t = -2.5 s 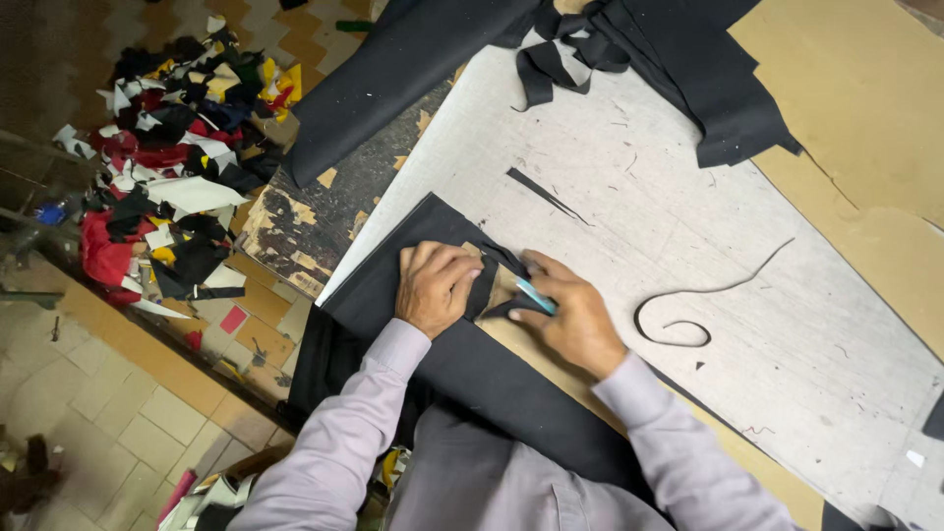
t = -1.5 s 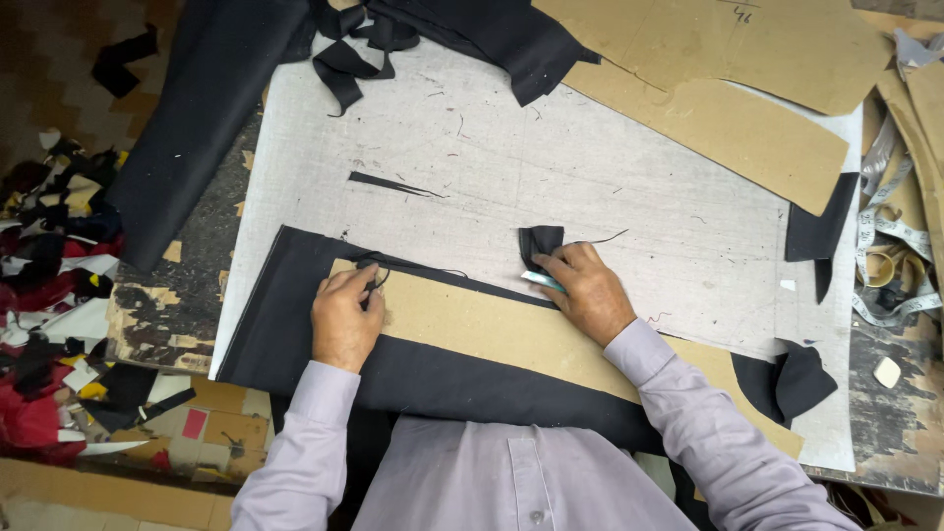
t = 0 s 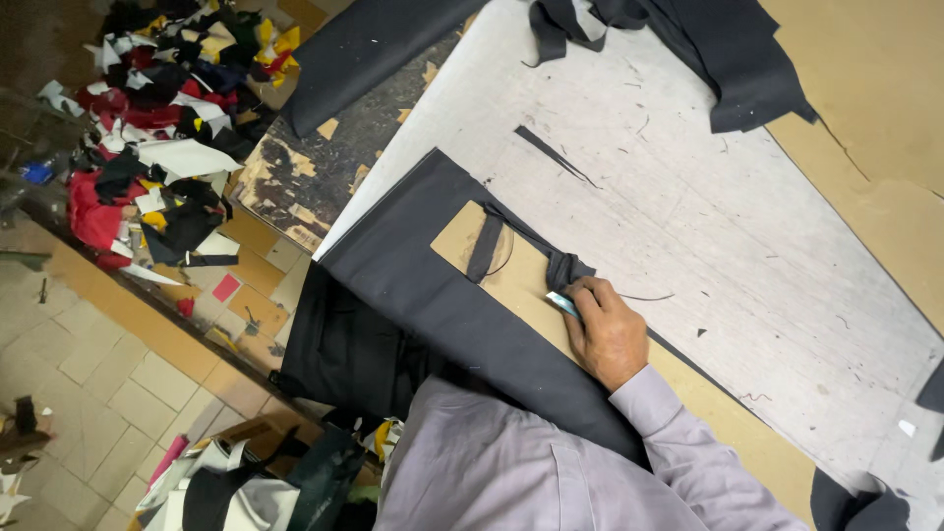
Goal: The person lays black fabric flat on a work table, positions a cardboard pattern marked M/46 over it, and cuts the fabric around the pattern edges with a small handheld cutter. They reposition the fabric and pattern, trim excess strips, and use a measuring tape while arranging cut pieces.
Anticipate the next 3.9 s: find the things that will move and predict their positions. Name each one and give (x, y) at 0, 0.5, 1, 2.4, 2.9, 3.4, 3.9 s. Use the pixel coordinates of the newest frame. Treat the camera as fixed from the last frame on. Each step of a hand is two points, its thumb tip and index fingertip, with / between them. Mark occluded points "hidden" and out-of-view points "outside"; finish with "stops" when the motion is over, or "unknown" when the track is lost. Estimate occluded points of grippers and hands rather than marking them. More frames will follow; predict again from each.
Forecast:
blue handheld cutter: (563, 304) (493, 282) (475, 275) (483, 297) (586, 376) (691, 456) (751, 446)
long narrow cardboard pattern with black band: (656, 369) (655, 351) (656, 346) (662, 337) (666, 354) (704, 390) (743, 428)
small black fabric scrap: (566, 270) (484, 286) (473, 289) (469, 297) hidden hidden hidden
thin curled black fabric strip: (637, 298) (580, 257) (583, 264) (578, 259) (671, 394) (651, 386) (655, 411)
right hand: (567, 308)/(568, 292) (506, 297)/(494, 266) (483, 285)/(478, 253) (487, 302)/(491, 278) (696, 456)/(714, 414) (693, 482)/(691, 469) (715, 479)/(767, 426)

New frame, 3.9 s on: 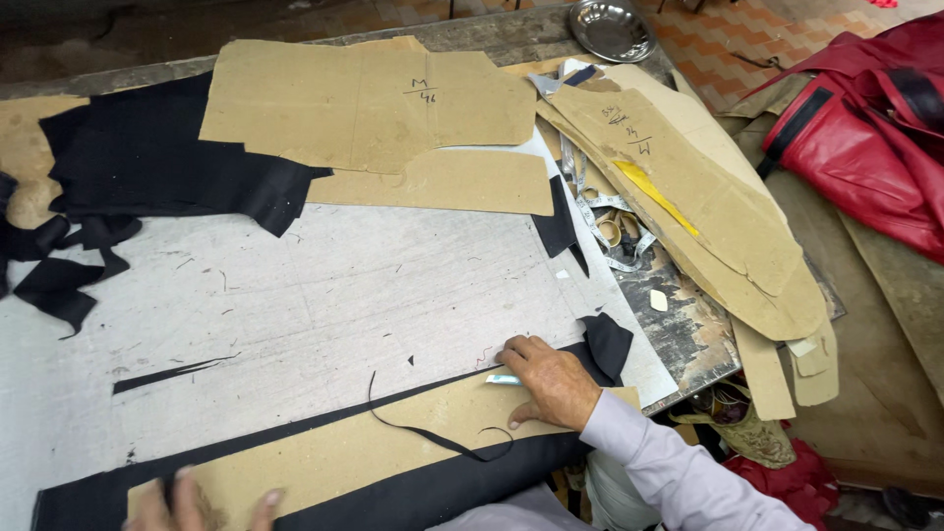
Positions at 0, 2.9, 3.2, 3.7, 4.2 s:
blue handheld cutter: (504, 381) (708, 364) (621, 408) (698, 406) hidden
long narrow cardboard pattern with black band: (391, 442) (625, 184) stops
long folded black fabric: (428, 487) hidden (393, 463) (436, 449) (538, 409)
curved black fabric offcut: (606, 344) (708, 421) hidden hidden hidden
right hand: (513, 426)/(497, 359) (699, 391)/(690, 371) (602, 391)/(618, 392) (679, 378)/(676, 383) (713, 379)/(709, 381)

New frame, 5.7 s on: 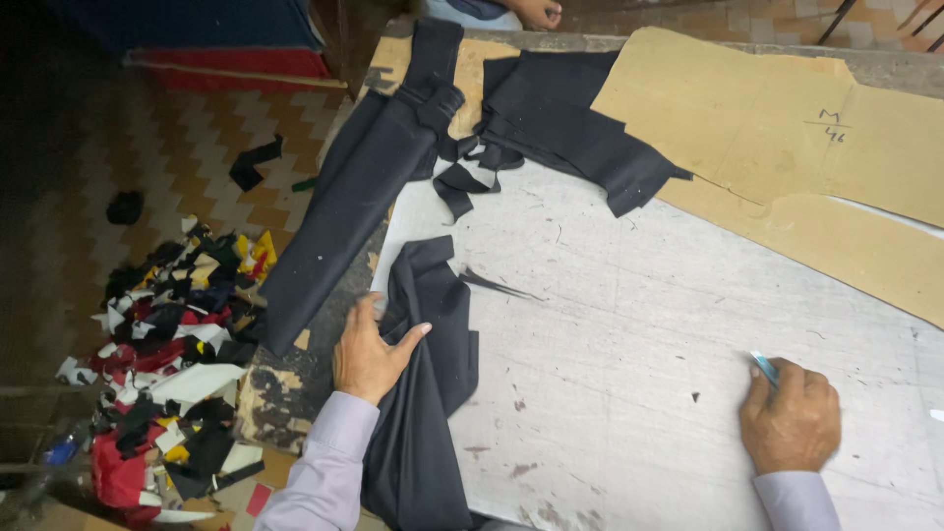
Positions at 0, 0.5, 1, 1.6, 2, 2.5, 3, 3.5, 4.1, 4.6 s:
blue handheld cutter: (765, 369) (768, 353) (803, 375) (921, 408) outside stops
long folded black fabric: (420, 383) (407, 354) stops
rectangular black fabric panel: (347, 214) (382, 150) (548, 255) (677, 372) (732, 394) (725, 403) (749, 405) (743, 405) (828, 437) (928, 420)
long twisted black fabric strip: (469, 174) (469, 174) (468, 188) (584, 198) stops
left hand: (426, 324)/(380, 296) (329, 217)/(320, 193) (524, 277)/(530, 212) (714, 484)/(685, 407) (687, 431)/(677, 384) (646, 416)/(606, 368) (652, 386)/(610, 334) (421, 382)/(397, 346) (647, 405)/(610, 359) (627, 331)/(634, 311)
right hand: (758, 364)/(774, 366) (753, 355)/(793, 349) (786, 370)/(801, 371) (867, 415)/(870, 410) (901, 469)/outside outside (883, 464)/outside outside outside outside

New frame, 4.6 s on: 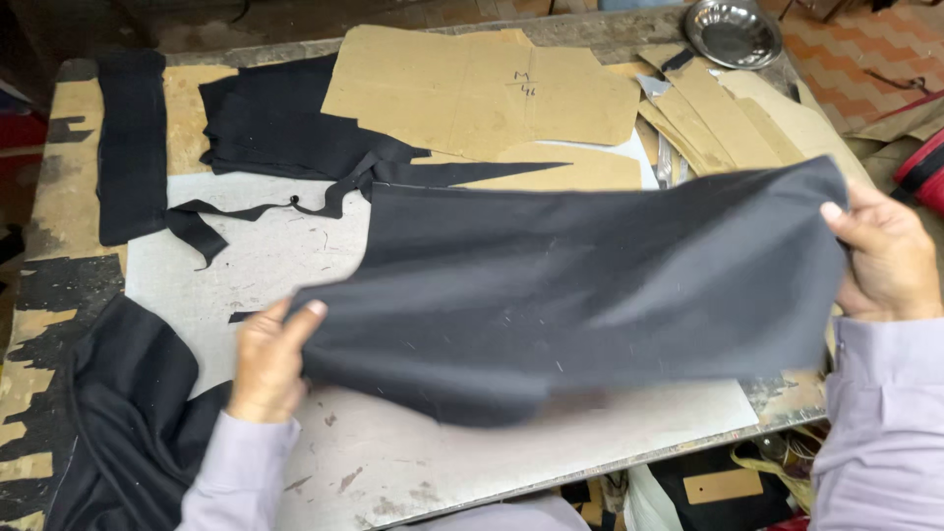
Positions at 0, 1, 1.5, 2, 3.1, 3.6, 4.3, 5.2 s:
long folded black fabric: (125, 420) (125, 420) (125, 420) (125, 420) outside (80, 351) hidden (67, 395)
rectangular black fabric panel: (568, 288) (408, 373) (400, 373) (414, 394) (432, 375) stops
left hand: (322, 307)/(330, 286) (241, 474)/(169, 439) (233, 499)/(204, 447) (276, 513)/(231, 472) (113, 477)/(24, 454) (196, 339)/(149, 296) (349, 375)/(312, 323) (339, 314)/(291, 278)
right hand: (818, 205)/(805, 180) (611, 350)/(630, 319) (624, 365)/(624, 353) (638, 410)/(638, 400) (312, 370)/(350, 295) (314, 368)/(351, 293) (481, 302)/(527, 244) (517, 120)/(557, 56)

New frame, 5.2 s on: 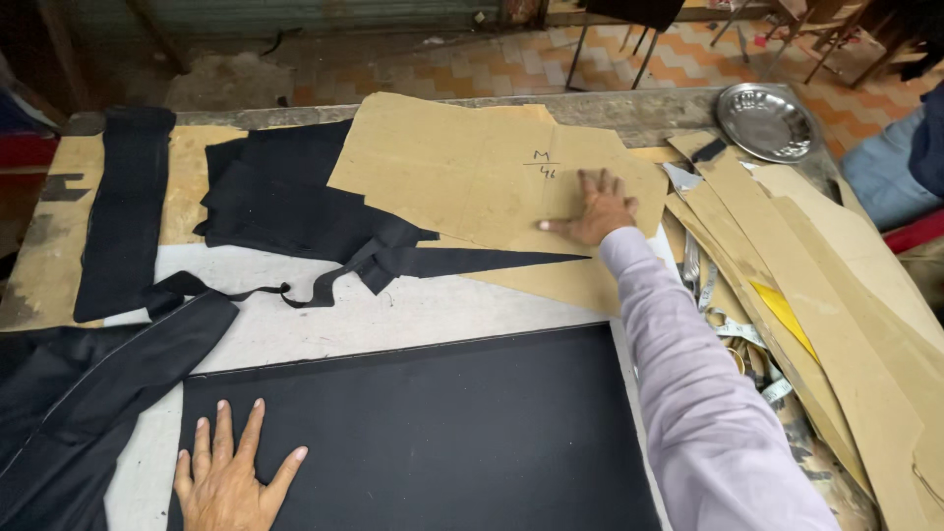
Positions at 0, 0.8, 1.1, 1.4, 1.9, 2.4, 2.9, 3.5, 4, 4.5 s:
cardboard pattern marked M/46: (494, 170) (498, 166) (506, 179) (490, 302) (434, 525) (405, 529) (394, 530) (418, 501) (399, 519) (398, 514)
left hand: (308, 444)/(259, 395) (300, 451)/(247, 399) (286, 463)/(227, 412) (254, 479)/(218, 427) outside/(194, 478) (209, 530)/(174, 487) (210, 526)/(182, 491) outside outside outside
right hand: (531, 231)/(580, 162) (585, 173)/(607, 152) (597, 278)/(615, 242) (679, 417)/(692, 377) (637, 513)/(666, 467) (634, 497)/(655, 453) (616, 511)/(638, 472) outside/(606, 492) outside/(605, 502) outside/(606, 504)

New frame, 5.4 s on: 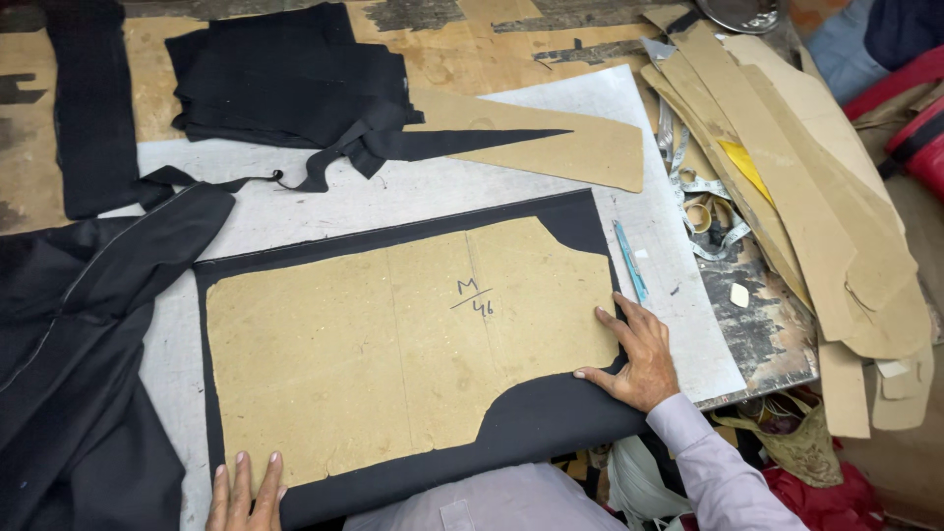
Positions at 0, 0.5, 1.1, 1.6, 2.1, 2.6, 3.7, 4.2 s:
blue handheld cutter: (630, 261) (630, 261) (630, 249) (624, 245) (612, 234) (534, 203) (546, 220) (579, 243)
cardboard pattern marked M/46: (406, 347) (420, 313) stops
left hand: (293, 473)/(281, 444) (315, 432)/(302, 397) (387, 391)/(368, 348) (517, 324)/(500, 253) (523, 289)/(503, 212) (513, 246)/(494, 198) (511, 244)/(505, 211) (513, 244)/(498, 208)
right hand: (576, 378)/(598, 313) (588, 376)/(608, 316) (651, 263)/(661, 246) (659, 259)/(659, 234) (602, 232)/(604, 214) (540, 203)/(537, 184) (558, 205)/(544, 195) (575, 221)/(573, 214)

